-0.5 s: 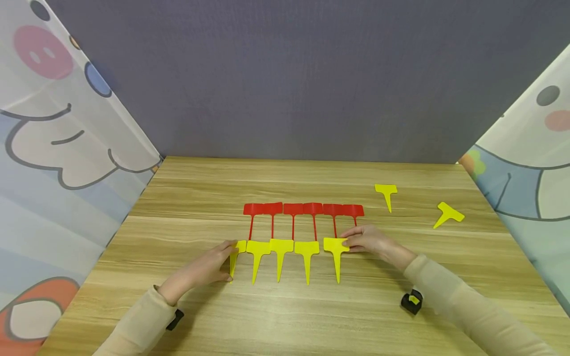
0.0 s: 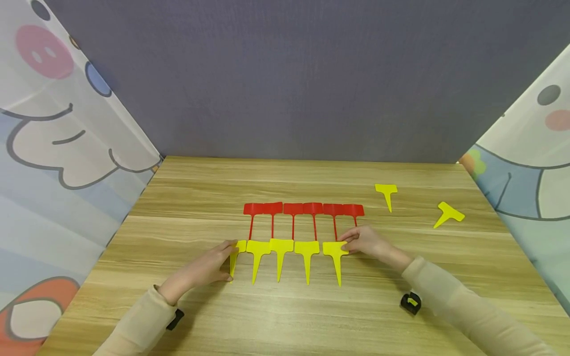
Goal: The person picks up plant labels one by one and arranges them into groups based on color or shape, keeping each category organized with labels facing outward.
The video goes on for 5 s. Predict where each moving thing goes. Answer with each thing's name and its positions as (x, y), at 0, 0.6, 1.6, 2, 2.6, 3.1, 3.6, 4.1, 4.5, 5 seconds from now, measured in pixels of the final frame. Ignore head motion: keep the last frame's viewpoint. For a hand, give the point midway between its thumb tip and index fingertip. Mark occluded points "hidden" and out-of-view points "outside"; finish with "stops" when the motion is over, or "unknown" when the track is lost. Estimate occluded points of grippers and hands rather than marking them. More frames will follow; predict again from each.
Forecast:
right hand: (342, 248) (340, 251) (341, 250) (348, 239) (364, 218) (376, 204) (386, 193) (388, 187) stops

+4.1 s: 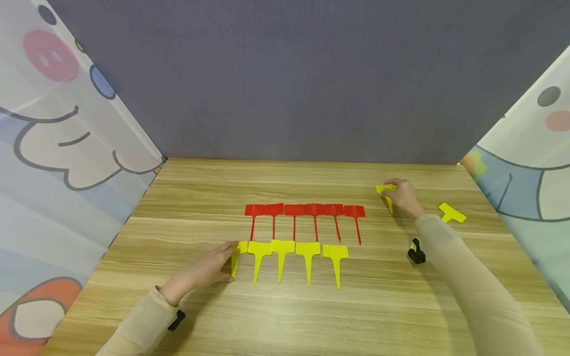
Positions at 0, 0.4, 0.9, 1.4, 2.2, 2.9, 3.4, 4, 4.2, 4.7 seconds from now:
yellow T-shaped plant label: (387, 194) (387, 194) (388, 194) (386, 194) (389, 195) (388, 195) (383, 198) (377, 205) (375, 208) (372, 218)
right hand: (389, 188) (388, 187) (387, 187) (388, 189) (391, 189) (392, 187) (388, 190) (383, 197) (381, 200) (377, 211)

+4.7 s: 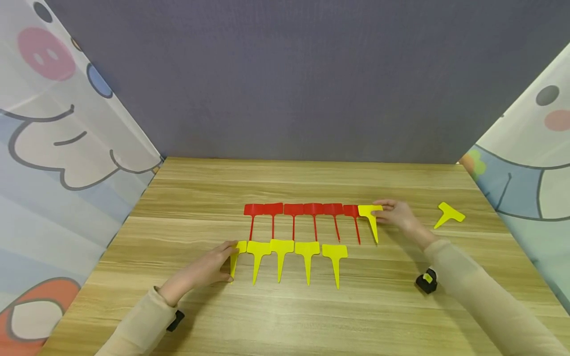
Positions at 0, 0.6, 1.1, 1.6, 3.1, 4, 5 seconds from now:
yellow T-shaped plant label: (371, 218) (367, 229) (364, 240) (364, 250) (363, 260) stops
right hand: (377, 210) (371, 222) (367, 233) (366, 243) (365, 255) (372, 248) (425, 216)

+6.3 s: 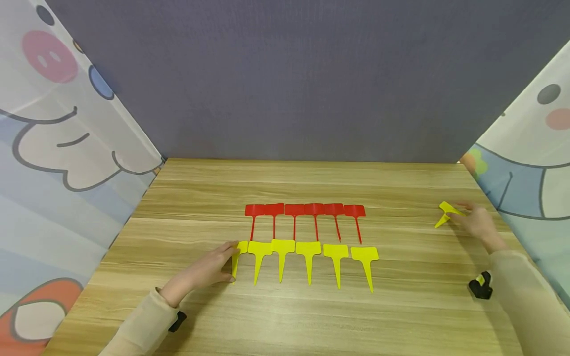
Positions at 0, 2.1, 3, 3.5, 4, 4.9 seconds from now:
yellow T-shaped plant label: (448, 214) (448, 213) (449, 213) (449, 213) (448, 213) (428, 216)

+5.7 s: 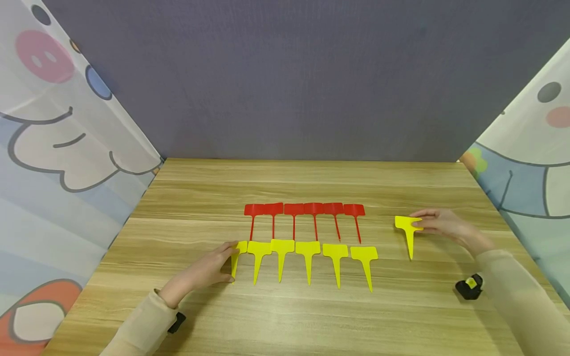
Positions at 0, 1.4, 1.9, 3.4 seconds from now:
yellow T-shaped plant label: (409, 230) (397, 253) (396, 255) hidden
right hand: (418, 223) (405, 245) (403, 248) unknown

